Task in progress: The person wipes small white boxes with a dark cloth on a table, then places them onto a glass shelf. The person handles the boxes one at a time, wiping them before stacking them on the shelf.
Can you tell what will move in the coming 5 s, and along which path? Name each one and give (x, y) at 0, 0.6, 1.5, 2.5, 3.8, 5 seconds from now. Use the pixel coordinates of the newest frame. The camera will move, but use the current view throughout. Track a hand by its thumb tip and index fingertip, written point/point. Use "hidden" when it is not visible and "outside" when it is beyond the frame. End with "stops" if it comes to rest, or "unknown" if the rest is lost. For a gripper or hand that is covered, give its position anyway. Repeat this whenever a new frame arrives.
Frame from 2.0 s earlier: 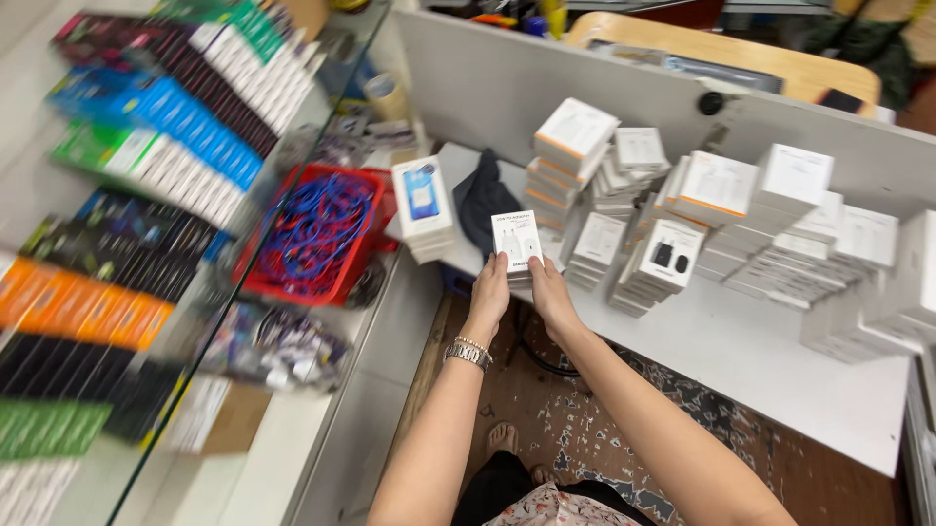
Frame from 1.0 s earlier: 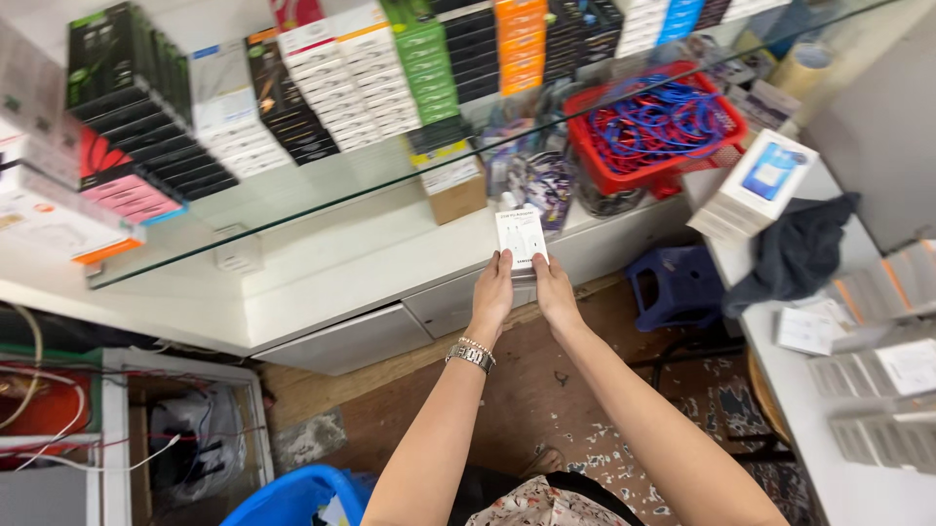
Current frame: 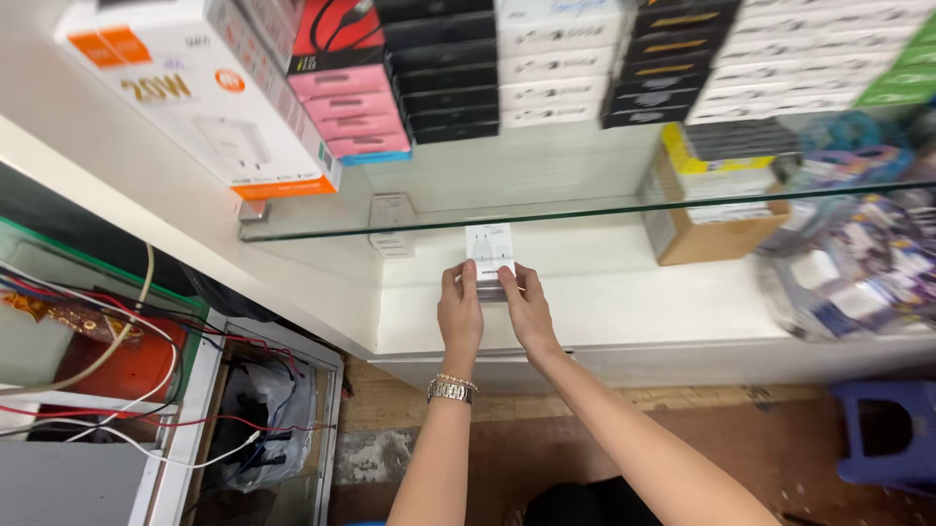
stack of white boxes with white charger picture: (490, 254) (369, 240) (335, 211) (339, 212) hidden hidden
left hand: (467, 265)/(468, 269) (361, 236)/(370, 237) (352, 247)/(367, 230) (364, 253)/(371, 241) (777, 293)/(772, 287) outside
right hand: (505, 271)/(509, 266) (399, 242)/(413, 234) (371, 228)/(392, 206) (385, 246)/(396, 216) (795, 307)/(787, 280) outside

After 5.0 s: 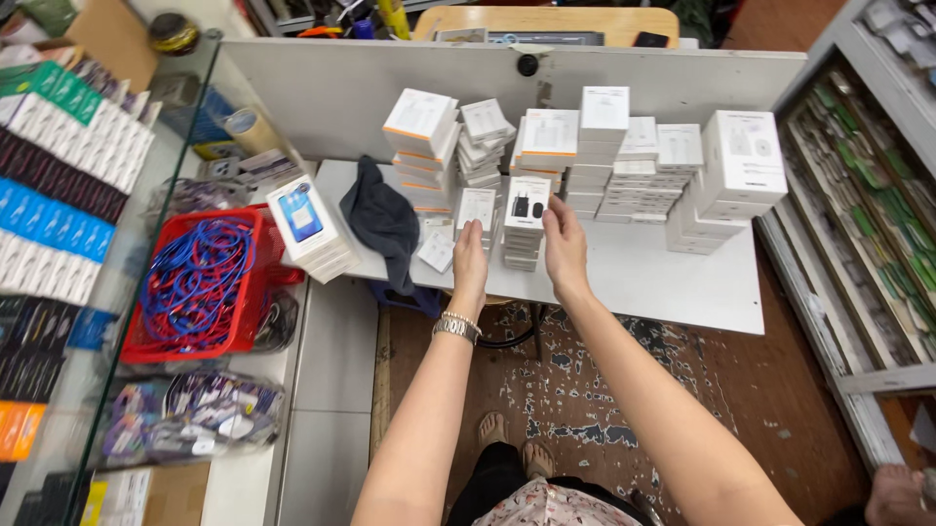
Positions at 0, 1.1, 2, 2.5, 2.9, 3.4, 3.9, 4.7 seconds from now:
stack of white boxes with black charger picture: (526, 206) (536, 208) (448, 260) (262, 385) outside outside outside outside
left hand: (475, 223)/(472, 220) (513, 207)/(524, 222) (428, 267)/(448, 275) (263, 388)/(292, 377) outside/(170, 519) outside outside outside
right hand: (546, 215)/(548, 203) (551, 214)/(539, 226) (471, 257)/(463, 266) (309, 353)/(317, 358) (181, 493)/(203, 478) outside outside outside

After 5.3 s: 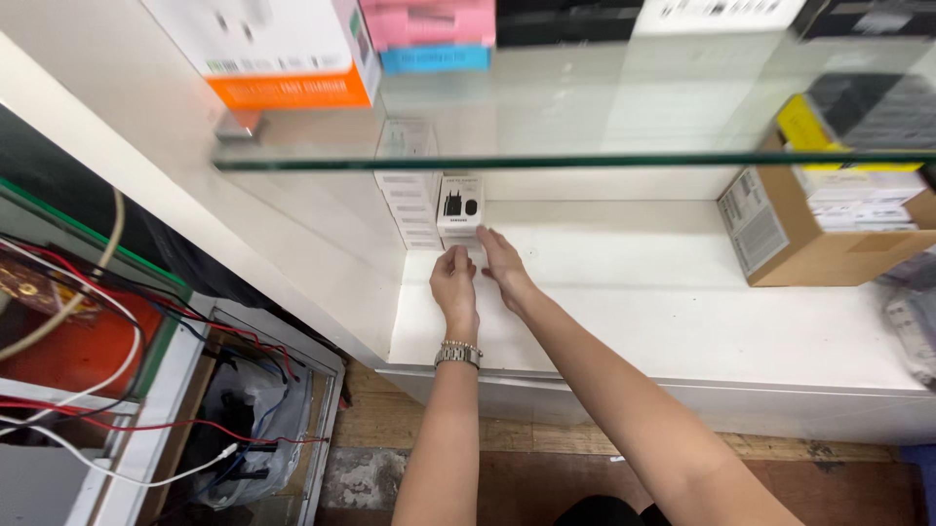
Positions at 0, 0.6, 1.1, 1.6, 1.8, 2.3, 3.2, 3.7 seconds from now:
left hand: (459, 249)/(461, 248) (455, 251)/(458, 249) (640, 294)/(638, 289) outside outside unknown
right hand: (482, 231)/(487, 230) (519, 261)/(515, 264) (660, 289)/(647, 273) outside outside unknown

